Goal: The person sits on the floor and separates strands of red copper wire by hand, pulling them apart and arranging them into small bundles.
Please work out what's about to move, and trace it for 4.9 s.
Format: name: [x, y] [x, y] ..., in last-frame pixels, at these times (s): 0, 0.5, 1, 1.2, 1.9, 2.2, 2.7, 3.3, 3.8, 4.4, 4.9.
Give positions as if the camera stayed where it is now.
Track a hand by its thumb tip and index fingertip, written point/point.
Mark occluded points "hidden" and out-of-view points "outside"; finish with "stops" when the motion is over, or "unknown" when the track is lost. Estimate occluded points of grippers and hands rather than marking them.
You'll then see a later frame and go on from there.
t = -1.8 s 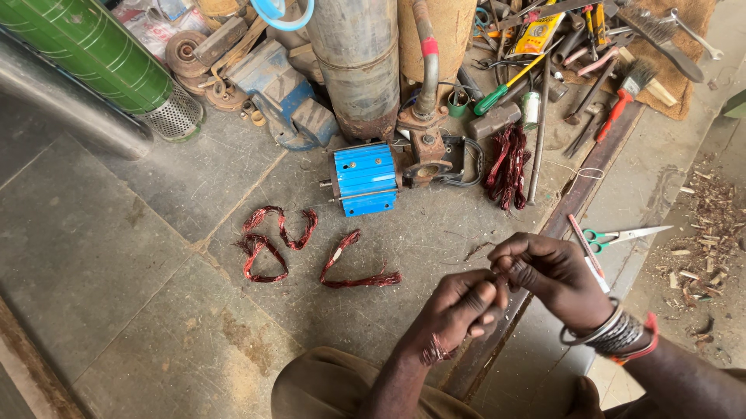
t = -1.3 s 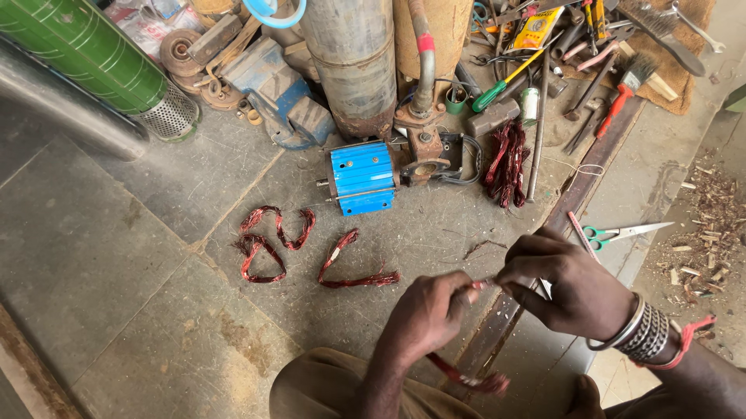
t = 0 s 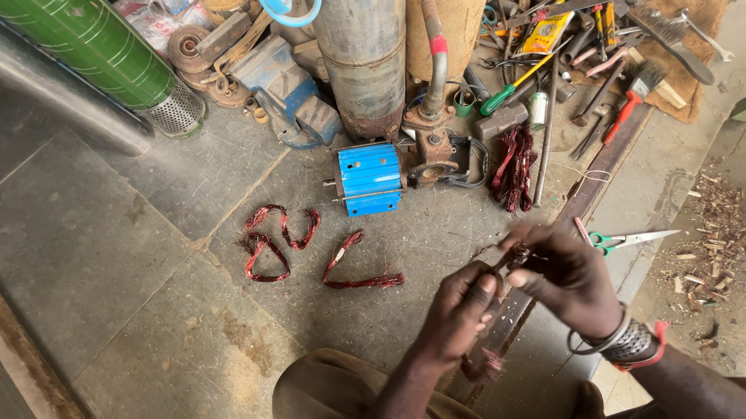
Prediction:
red copper wire bundle: [480, 314] [503, 344] [516, 346] [508, 340] [489, 342] [500, 345] [491, 344] [489, 351] [486, 351] [480, 345] [478, 353]
left hand: [491, 279]/[496, 300] [510, 292]/[518, 302] [519, 298]/[527, 300] [515, 301]/[528, 306] [498, 294]/[508, 312] [511, 294]/[513, 304] [503, 296]/[517, 315] [505, 290]/[509, 305] [505, 288]/[510, 307] [497, 285]/[514, 295] [515, 299]/[522, 329]
right hand: [520, 272]/[516, 238] [525, 258]/[516, 268] [540, 257]/[527, 279] [549, 248]/[531, 279] [527, 281]/[524, 268] [517, 274]/[530, 267] [535, 271]/[529, 263] [526, 278]/[526, 267] [526, 268]/[523, 258] [527, 269]/[512, 249] [513, 299]/[510, 291]

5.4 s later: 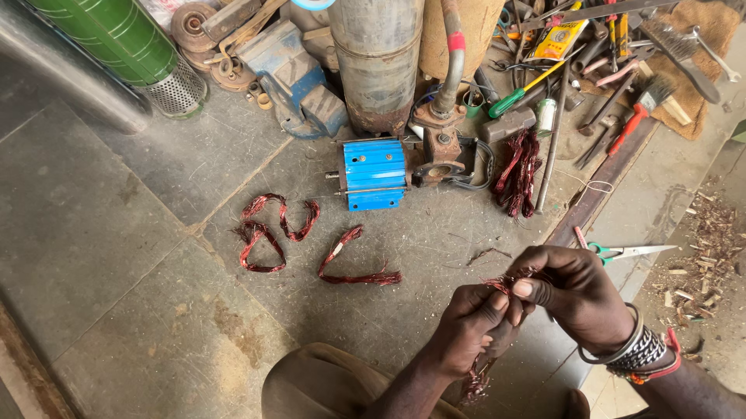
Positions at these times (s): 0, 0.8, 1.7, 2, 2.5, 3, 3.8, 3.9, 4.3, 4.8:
red copper wire bundle: [484, 343] [483, 357] [477, 345] [486, 337] [487, 352] [501, 351] [489, 348] [488, 347] [482, 345] [460, 375]
left hand: [499, 294]/[514, 323] [516, 295]/[520, 320] [488, 295]/[500, 322] [500, 288]/[513, 312] [510, 301]/[512, 330] [521, 301]/[516, 324] [494, 296]/[496, 313] [489, 294]/[491, 312] [502, 305]/[506, 330] [512, 310]/[517, 323]
right hand: [524, 287]/[518, 284] [523, 289]/[513, 279] [539, 274]/[518, 266] [519, 283]/[513, 277] [525, 283]/[521, 279] [539, 287]/[535, 273] [351, 296]/[354, 266] [436, 274]/[448, 254] [510, 277]/[528, 285] [543, 311]/[533, 299]

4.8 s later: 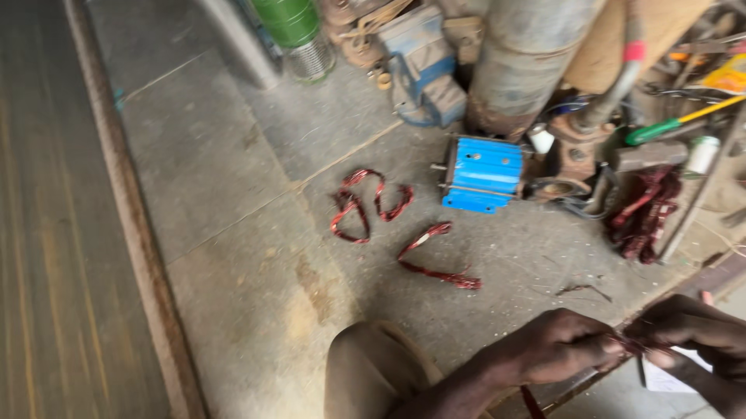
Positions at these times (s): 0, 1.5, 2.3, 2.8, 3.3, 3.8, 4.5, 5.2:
red copper wire bundle: [536, 396] [520, 392] [595, 347] [610, 352] [611, 349] [621, 332] [624, 322] [586, 321]
left hand: [619, 349]/[619, 365] [613, 349]/[619, 362] [606, 330]/[603, 323] [597, 315]/[596, 307] [585, 301]/[582, 296] [596, 315]/[605, 318] [572, 296]/[576, 285] [577, 294]/[574, 290]
right hand: [654, 361]/[642, 345] [646, 347]/[641, 334] [629, 338]/[624, 294] [615, 328]/[606, 312] [623, 322]/[622, 315] [664, 301]/[659, 279] [645, 318]/[629, 311] [645, 340]/[652, 328]

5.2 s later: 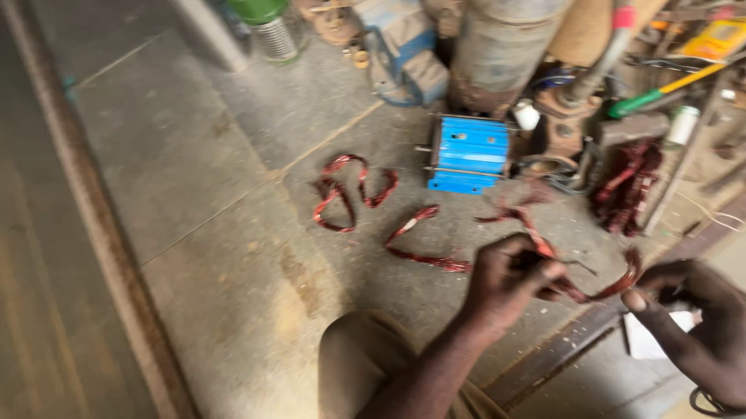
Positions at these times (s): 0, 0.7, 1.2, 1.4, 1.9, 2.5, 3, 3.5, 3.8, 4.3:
red copper wire bundle: [571, 291] [610, 298] [628, 296] [592, 304] [588, 262] stops
red copper wire bundle with white sleeve: [399, 254] [406, 245] [430, 262] [464, 256] [532, 267] [593, 276] [612, 284] [604, 281] [591, 294] [591, 287]
left hand: [558, 264]/[556, 261] [405, 237]/[392, 214] [425, 246]/[418, 226] [449, 253]/[438, 233] [515, 271]/[501, 248] [567, 273]/[552, 260] [620, 305]/[577, 274] [613, 310]/[614, 306] [601, 321]/[603, 318] [609, 305]/[608, 309]
right hand: [623, 305]/[629, 292] [579, 318]/[580, 306] [586, 327]/[590, 315] [567, 338]/[566, 324] [579, 285]/[568, 249] [668, 252]/[651, 239] [636, 267]/[626, 268] [641, 267]/[631, 267] [602, 285]/[595, 290] [607, 281]/[594, 279]

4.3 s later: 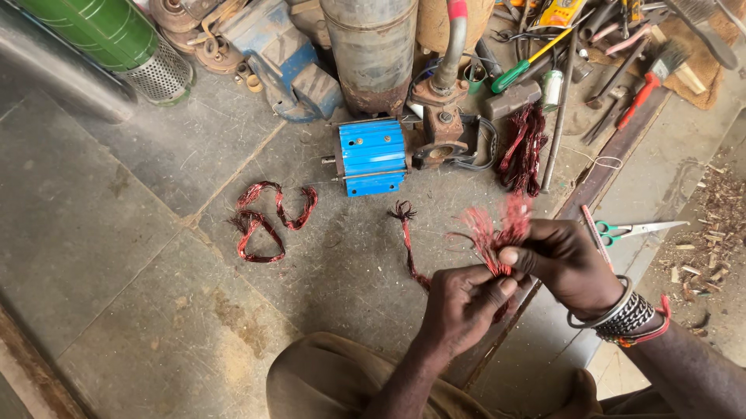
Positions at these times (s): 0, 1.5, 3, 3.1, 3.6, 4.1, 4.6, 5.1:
red copper wire bundle with white sleeve: [499, 265] [476, 265] [472, 263] [471, 263] [461, 259] [471, 267] stops
left hand: [513, 280]/[516, 283] [479, 262]/[490, 258] [470, 260]/[483, 259] [472, 260]/[484, 259] [460, 253]/[469, 252] [477, 267]/[483, 262] stops
right hand: [510, 256]/[501, 257] [526, 243]/[508, 245] [534, 231]/[510, 245] [526, 245]/[508, 244] [533, 246]/[528, 246] [524, 246]/[512, 243] [508, 255]/[496, 253] [510, 257]/[498, 254]

